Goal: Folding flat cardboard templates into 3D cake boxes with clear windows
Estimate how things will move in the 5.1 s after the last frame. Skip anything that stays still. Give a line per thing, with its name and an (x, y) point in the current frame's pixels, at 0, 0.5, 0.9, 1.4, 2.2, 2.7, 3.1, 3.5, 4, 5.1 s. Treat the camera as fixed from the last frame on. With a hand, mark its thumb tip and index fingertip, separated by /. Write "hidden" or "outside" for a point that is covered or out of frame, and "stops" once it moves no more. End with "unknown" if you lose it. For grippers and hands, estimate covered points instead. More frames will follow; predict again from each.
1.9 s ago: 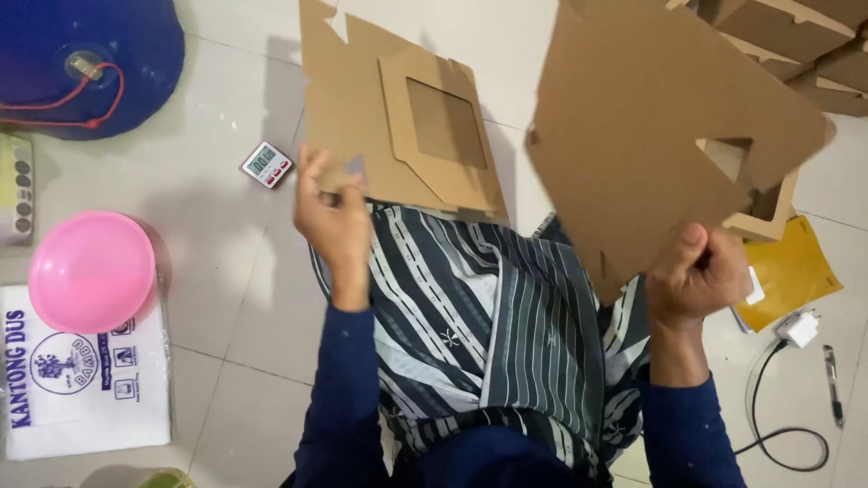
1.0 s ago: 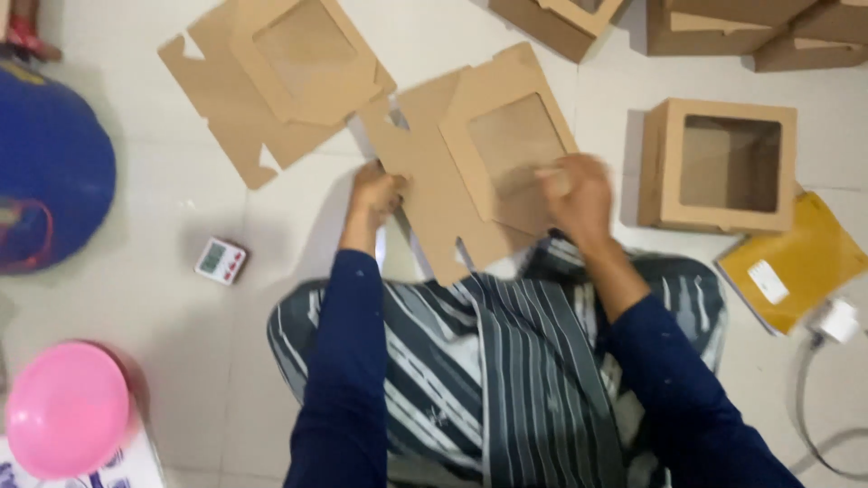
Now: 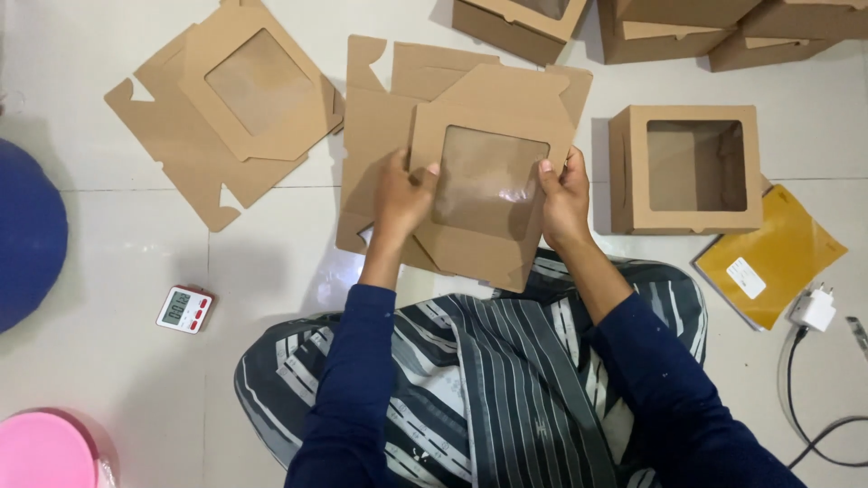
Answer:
brown cardboard cake box template with clear window: (461, 163) (383, 155) (439, 178) (452, 216) (456, 218) (454, 219) (454, 219) (453, 221) (451, 219) (444, 205)
left hand: (443, 160)/(408, 144) (445, 187)/(441, 180) (462, 197)/(452, 189) (469, 263)/(453, 233) (481, 272)/(462, 249) (479, 263)/(455, 245) (477, 256)/(472, 235) (472, 261)/(475, 251) (456, 279)/(449, 265) (435, 257)/(419, 264)
right hand: (546, 158)/(551, 140) (488, 192)/(524, 151) (492, 225)/(492, 176) (496, 257)/(506, 215) (508, 277)/(524, 243) (491, 256)/(482, 224) (493, 251)/(492, 235) (494, 249)/(492, 245) (487, 251)/(488, 244) (508, 231)/(512, 223)

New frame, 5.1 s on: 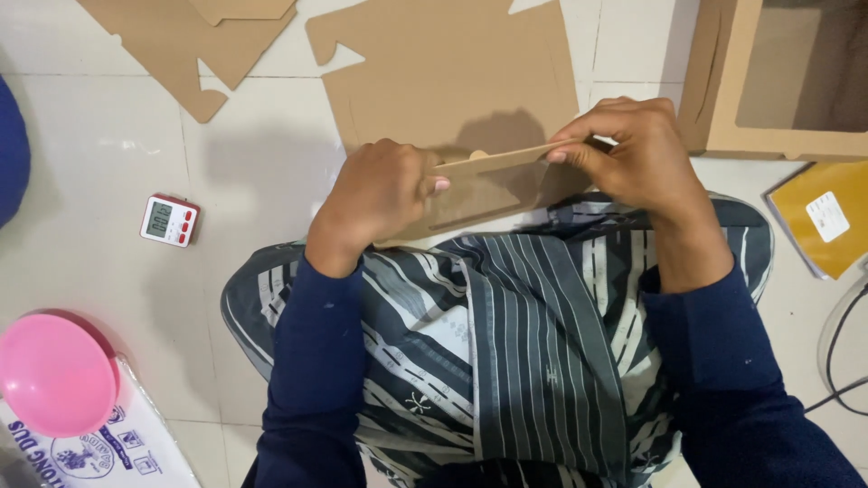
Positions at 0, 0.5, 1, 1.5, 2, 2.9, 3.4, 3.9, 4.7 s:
brown cardboard cake box template with clear window: (458, 115) (452, 101) (425, 103) (393, 101) (393, 90) (424, 80) (436, 74) (437, 70) (453, 78)
left hand: (443, 185)/(424, 192) (481, 229)/(480, 197) (534, 190)/(523, 140) (508, 174)/(477, 155) (484, 153)/(490, 114) (390, 158)/(341, 161) (398, 156)/(370, 134) (448, 124)/(403, 91) (402, 144)/(401, 115)
right hand: (542, 155)/(549, 145) (580, 120)/(597, 82) (543, 128)/(572, 120) (504, 167)/(495, 132) (492, 138)/(504, 81) (542, 119)/(542, 72) (527, 132)/(533, 100) (492, 140)/(513, 112) (553, 38)/(578, 24)

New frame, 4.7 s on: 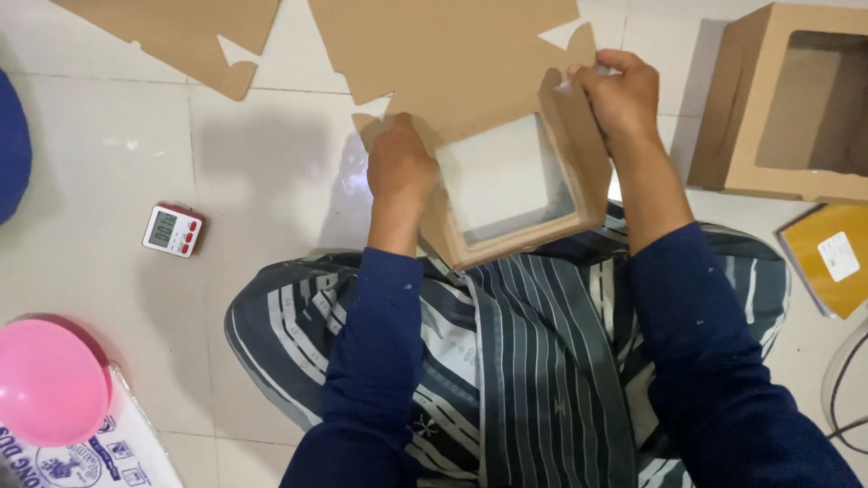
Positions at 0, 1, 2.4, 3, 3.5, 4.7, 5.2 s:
brown cardboard cake box template with clear window: (468, 102) (458, 115) (458, 113) (461, 96) (521, 76) (538, 73) (546, 71)
left hand: (413, 165)/(413, 135) (427, 160)/(415, 141) (368, 108)/(326, 92) (346, 120)/(331, 63) (374, 137)/(369, 78) (452, 71)/(423, 39) (328, 164)/outside
right hand: (572, 69)/(596, 55) (497, 137)/(525, 77) (574, 116)/(565, 100) (589, 36)/outside (731, 96)/(757, 41) (638, 79)/(687, 44) (771, 148)/outside

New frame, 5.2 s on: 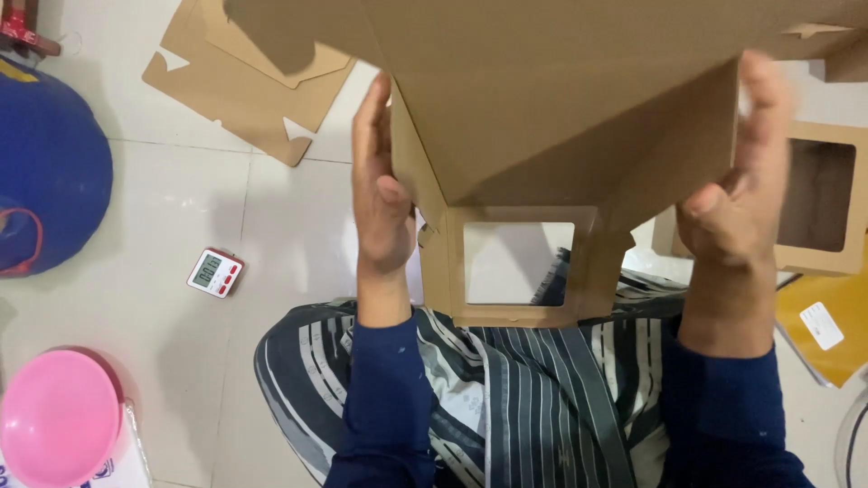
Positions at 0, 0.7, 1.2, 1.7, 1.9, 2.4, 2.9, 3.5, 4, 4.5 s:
brown cardboard cake box template with clear window: (536, 142) (583, 204) (598, 216) (599, 202) (572, 185) (597, 163) (595, 197) (571, 194) (565, 182) (556, 171)
left hand: (392, 189)/(391, 79) (552, 241)/(576, 160) (545, 343)/(599, 178) (520, 168)/(519, 128) (464, 151)/(463, 105) (497, 153)/(492, 102) (489, 183)/(502, 160) (481, 193)/(516, 156) (494, 172)/(484, 104) (384, 133)/(398, 92)
right hand: (700, 200)/(748, 68) (677, 158)/(719, 122) (683, 146)/(729, 126) (669, 163)/(844, 112) (723, 131)/outside (714, 143)/(838, 71) (784, 128)/(824, 83) (658, 140)/(649, 159) (589, 133)/(581, 146) (621, 141)/(636, 103)

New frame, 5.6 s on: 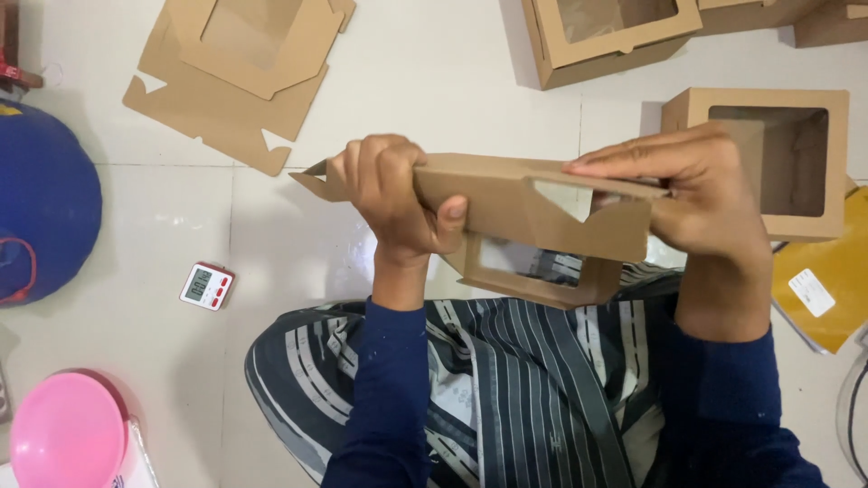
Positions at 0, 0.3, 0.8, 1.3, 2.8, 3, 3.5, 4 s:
brown cardboard cake box template with clear window: (515, 217) (503, 227) (498, 179) (500, 171) (452, 136) (440, 138) (427, 136) (431, 201)
left hand: (451, 202)/(419, 170) (422, 239)/(386, 201) (480, 227)/(418, 116) (445, 179)/(462, 123) (534, 250)/(470, 142) (511, 245)/(451, 144) (499, 232)/(450, 136) (492, 203)/(471, 190)
right hand: (606, 192)/(582, 169) (613, 226)/(562, 207) (602, 142)/(571, 127) (585, 124)/(561, 132) (489, 211)/(482, 171) (529, 184)/(493, 151) (552, 225)/(515, 201) (561, 251)/(540, 243)

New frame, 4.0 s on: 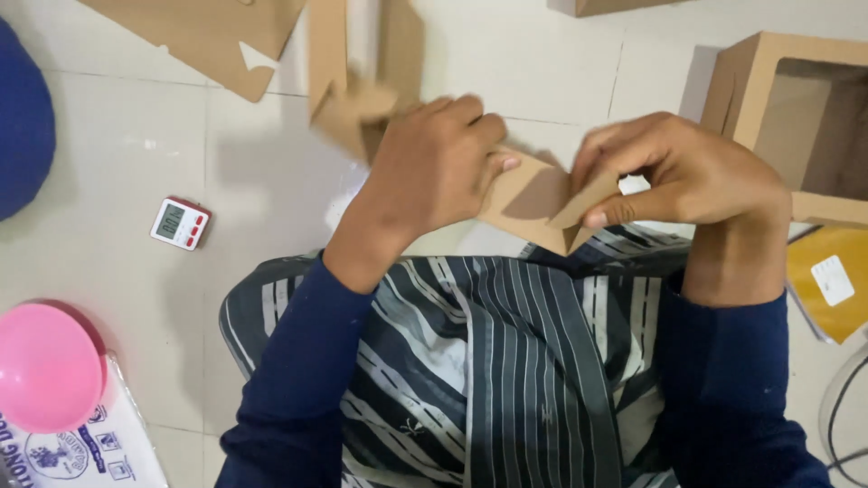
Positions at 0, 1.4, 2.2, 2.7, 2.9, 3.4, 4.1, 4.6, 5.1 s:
brown cardboard cake box template with clear window: (441, 149) (388, 207) (388, 196) (390, 195) (380, 180) (424, 87) (374, 101) (378, 92) (368, 86)
left hand: (514, 156)/(490, 138) (514, 191)/(520, 187) (471, 148)/(482, 124) (480, 148)/(486, 93) (500, 159)/(498, 92) (574, 201)/(584, 203) (488, 123)/(500, 103) (491, 112)/(501, 82) (483, 115)/(491, 101)
right hand: (592, 223)/(567, 210) (530, 187)/(533, 156) (514, 241)/(514, 120) (509, 214)/(505, 144) (523, 259)/(513, 126) (603, 129)/outside (516, 148)/(554, 54) (537, 119)/(527, 84) (564, 145)/(519, 131)

